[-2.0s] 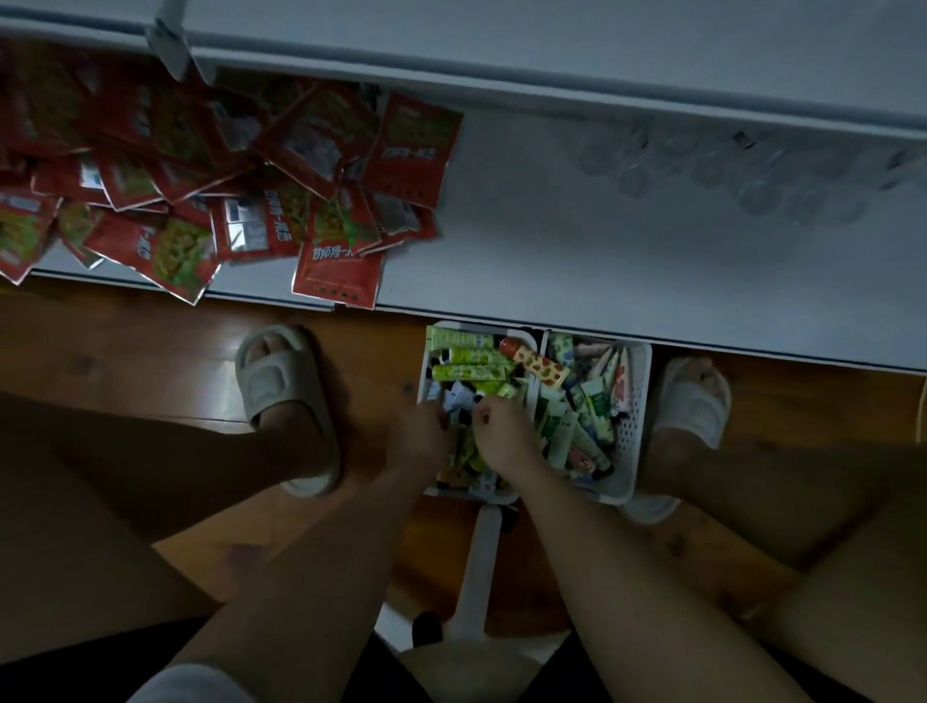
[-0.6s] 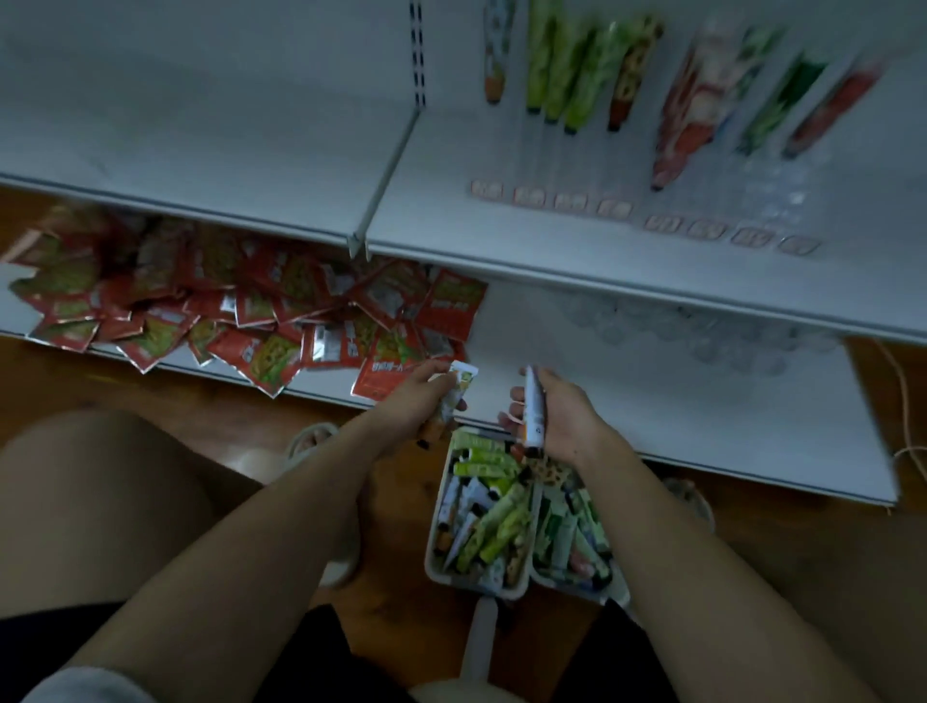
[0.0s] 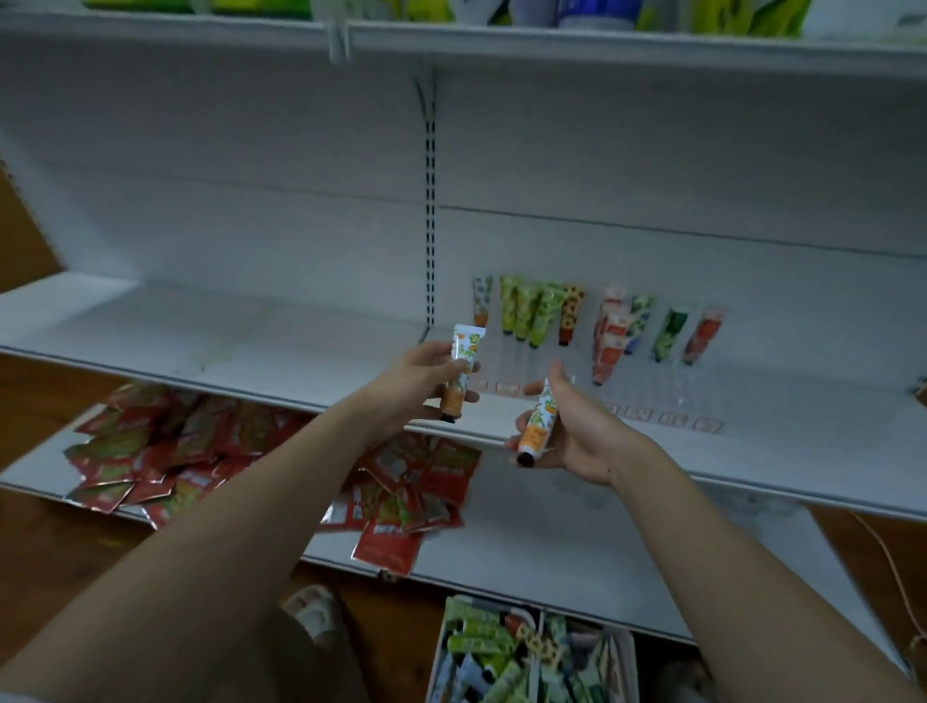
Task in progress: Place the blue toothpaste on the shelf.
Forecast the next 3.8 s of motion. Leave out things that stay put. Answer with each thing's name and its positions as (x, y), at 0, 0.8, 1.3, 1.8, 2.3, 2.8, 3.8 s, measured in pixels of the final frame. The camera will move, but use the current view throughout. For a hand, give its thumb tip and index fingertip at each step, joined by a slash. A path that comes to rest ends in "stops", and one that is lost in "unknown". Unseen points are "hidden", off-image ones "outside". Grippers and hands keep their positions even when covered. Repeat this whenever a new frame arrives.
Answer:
pale blue and orange patterned tube: (461, 370) (456, 301) (464, 289) (478, 299) (481, 301) (483, 301) (483, 286)
pale blue and orange patterned tube: (539, 425) (519, 313) (504, 306) (507, 305) (511, 309) (510, 312) (482, 315)
left hand: (467, 364)/(471, 356) (456, 294)/(452, 289) (475, 305)/(462, 287) (483, 319)/(474, 300) (481, 321)/(476, 301) (480, 325)/(474, 314) (476, 325)/(473, 317)
right hand: (551, 359)/(522, 396) (517, 293)/(519, 300) (494, 303)/(502, 307) (502, 301)/(500, 301) (508, 312)/(502, 310) (507, 313)/(501, 314) (478, 317)/(482, 309)

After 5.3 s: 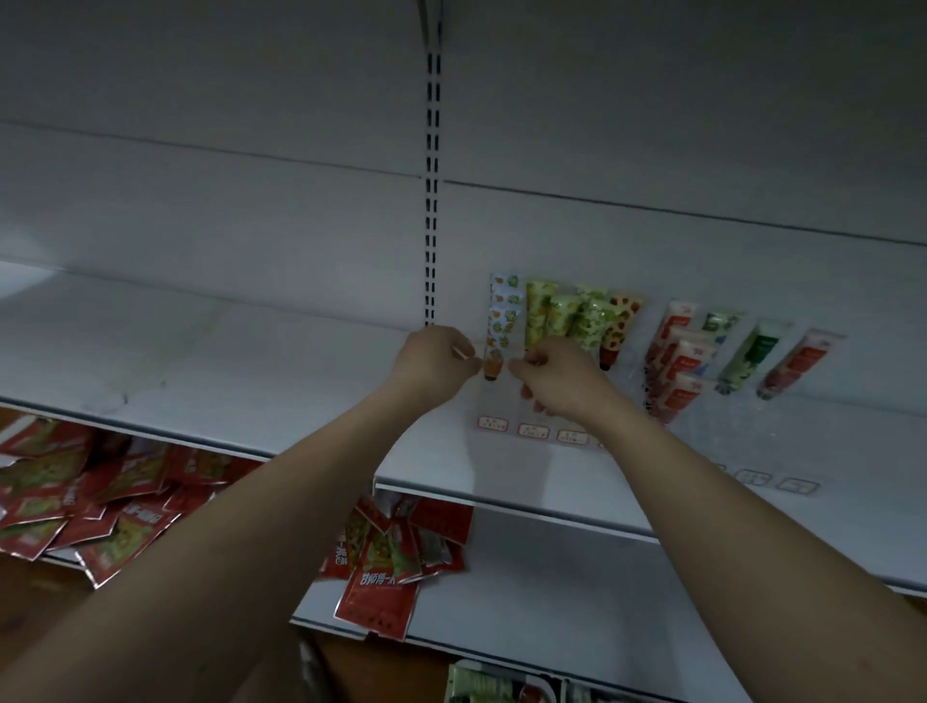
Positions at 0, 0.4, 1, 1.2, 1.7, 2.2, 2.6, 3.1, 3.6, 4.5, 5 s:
pale blue and orange patterned tube: hidden hidden hidden hidden hidden outside outside outside outside (596, 502) (518, 376)
pale blue and orange patterned tube: hidden hidden hidden hidden hidden hidden hidden hidden hidden (421, 510) (457, 401)
pale blue and orange patterned tube: hidden hidden hidden hidden hidden hidden hidden hidden hidden (402, 515) (420, 458)
left hand: (479, 357)/(470, 353) (482, 448)/(464, 451) outside outside outside outside outside outside outside (473, 482)/(467, 454) (481, 404)/(467, 384)
right hand: (509, 359)/(522, 377) (535, 443)/(565, 475) outside outside outside outside outside outside outside (561, 427)/(581, 477) (507, 376)/(512, 366)

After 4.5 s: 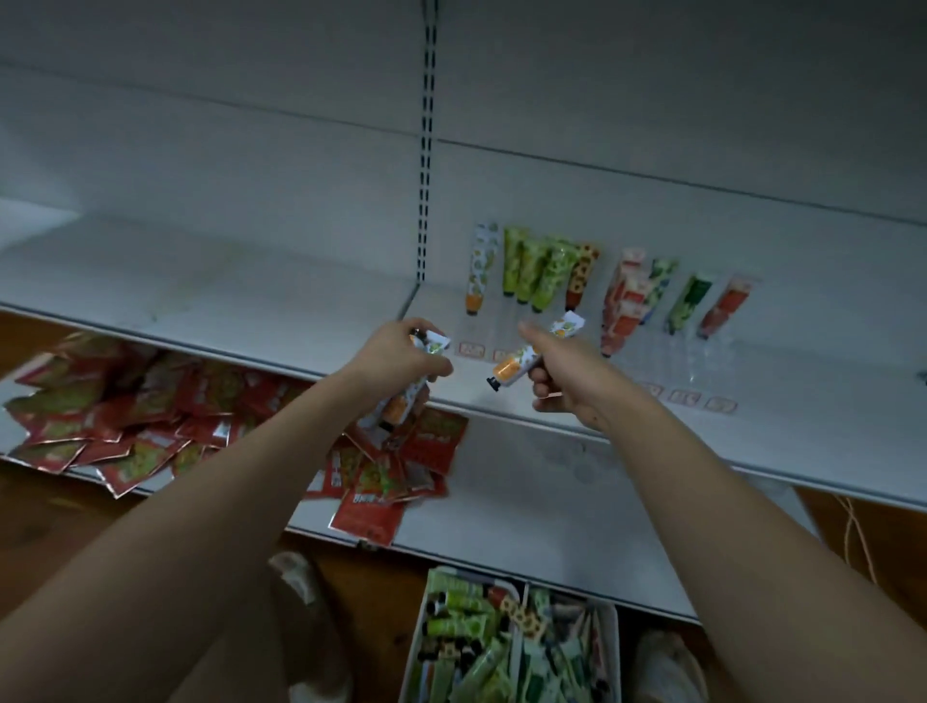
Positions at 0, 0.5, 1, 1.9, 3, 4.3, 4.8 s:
pale blue and orange patterned tube: (533, 352) (495, 297) (474, 287) (470, 294) (478, 276) stops
pale blue and orange patterned tube: (408, 388) (440, 322) (430, 346) (432, 345) (414, 335) (469, 297) (469, 301)
pale blue and orange patterned tube: (394, 391) (409, 361) (421, 338) (422, 341) (403, 345) (428, 350) (431, 351)
left hand: (450, 368)/(446, 349) (461, 326)/(450, 311) (465, 325)/(451, 320) (462, 325)/(450, 323) (421, 310)/(424, 304) (460, 335)/(456, 331) (458, 336)/(456, 333)
right hand: (519, 324)/(531, 359) (483, 302)/(488, 296) (470, 290)/(478, 289) (471, 300)/(469, 296) (412, 331)/(421, 347) (473, 306)/(478, 306) (475, 305)/(483, 307)

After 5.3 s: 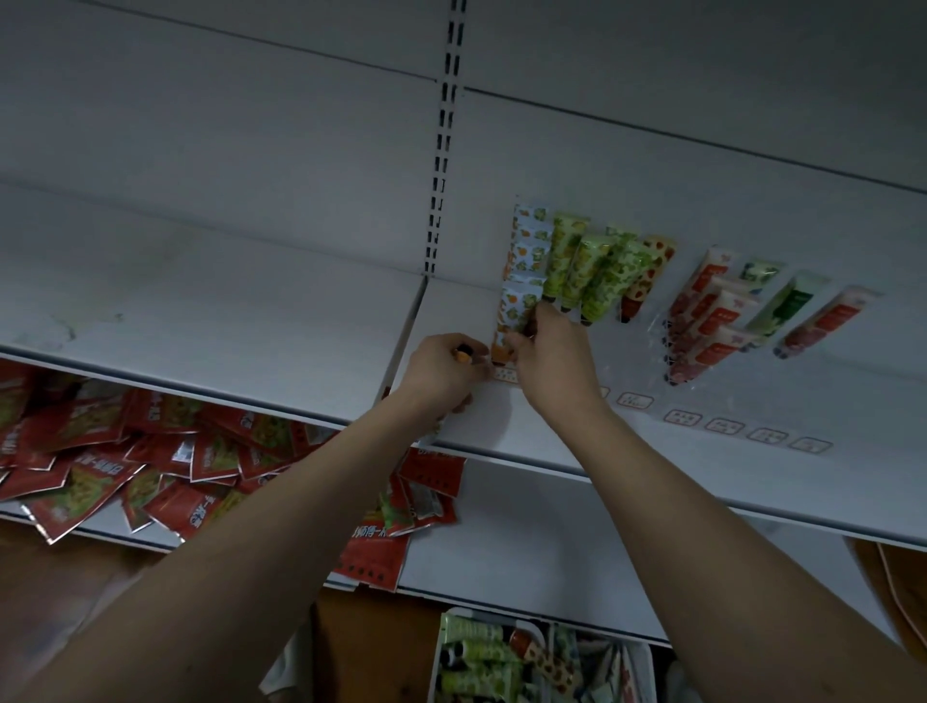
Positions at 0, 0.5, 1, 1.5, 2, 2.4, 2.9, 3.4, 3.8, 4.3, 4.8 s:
pale blue and orange patterned tube: (453, 380) (452, 357) (503, 351) (605, 329) (575, 236) (558, 248) (652, 147) (585, 186) (586, 190) (599, 113) (565, 199)
left hand: (491, 357)/(486, 352) (458, 315)/(468, 308) (494, 326)/(490, 299) (513, 350)/(490, 331) (526, 374)/(509, 318) (521, 369)/(509, 329) (515, 372)/(507, 330) (524, 367)/(507, 301) stops
right hand: (517, 328)/(523, 325) (527, 337)/(536, 341) (494, 396)/(493, 378) (628, 318)/(608, 323) (580, 206)/(583, 197) (552, 229)/(564, 222) (613, 87)/(621, 96) (571, 209)/(590, 212) (577, 210)/(581, 209) (597, 53)/(577, 77) (559, 167)/(561, 166)

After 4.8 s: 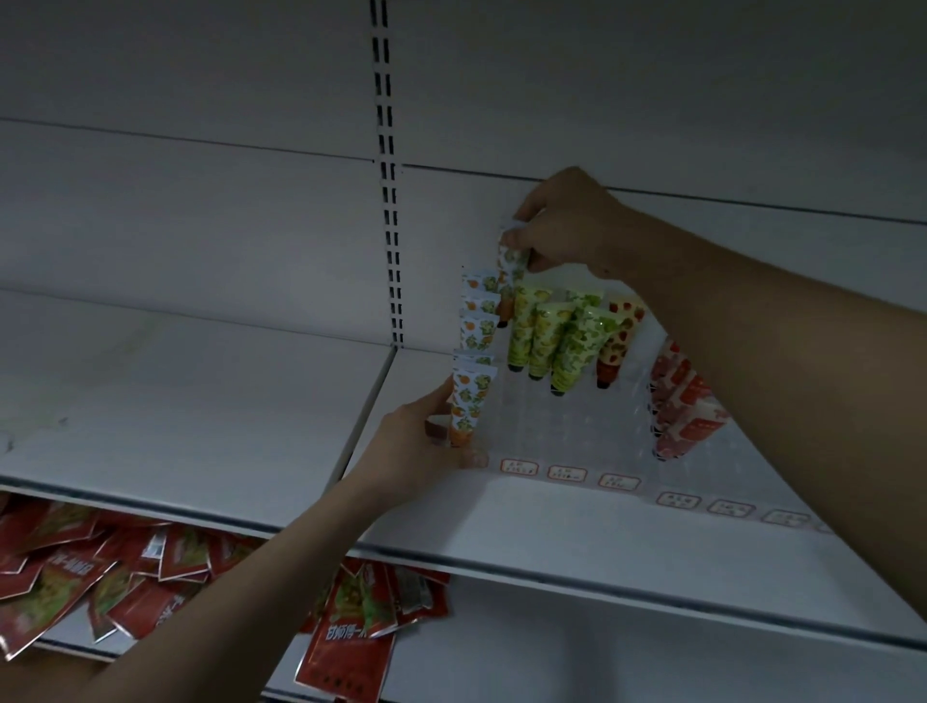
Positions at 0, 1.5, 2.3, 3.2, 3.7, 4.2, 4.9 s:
pale blue and orange patterned tube: (511, 271) (503, 320) stops
left hand: (489, 453)/(470, 378) (490, 454)/(475, 387) (477, 282)/(486, 280) (433, 271)/(445, 269) (436, 620)/(441, 629) outside outside
right hand: (503, 238)/(508, 236) (487, 289)/(491, 276) (500, 283)/(506, 287) (518, 246)/(536, 280) (545, 584)/(544, 622) outside outside

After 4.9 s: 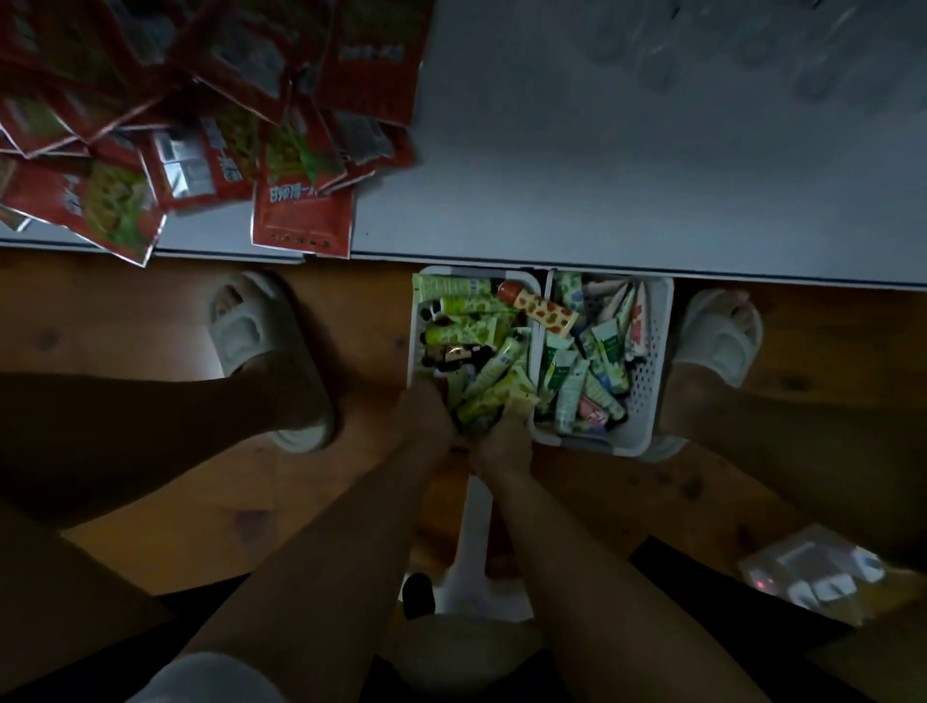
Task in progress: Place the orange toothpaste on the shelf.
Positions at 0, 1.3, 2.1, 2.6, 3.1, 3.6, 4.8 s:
pair of pale blue and orange tubes: hidden (384, 384) (391, 375) (337, 271) outside hidden outside
pale blue and orange patterned tube: hidden hidden (442, 377) (478, 223) (366, 77) hidden hidden
left hand: (439, 386)/(439, 395) (421, 382)/(412, 394) (412, 383)/(408, 382) (381, 207)/(386, 218) outside unknown
right hand: (473, 422)/(487, 416) (449, 398)/(458, 415) (443, 341)/(461, 373) (558, 231)/(554, 231) (412, 60)/outside unknown

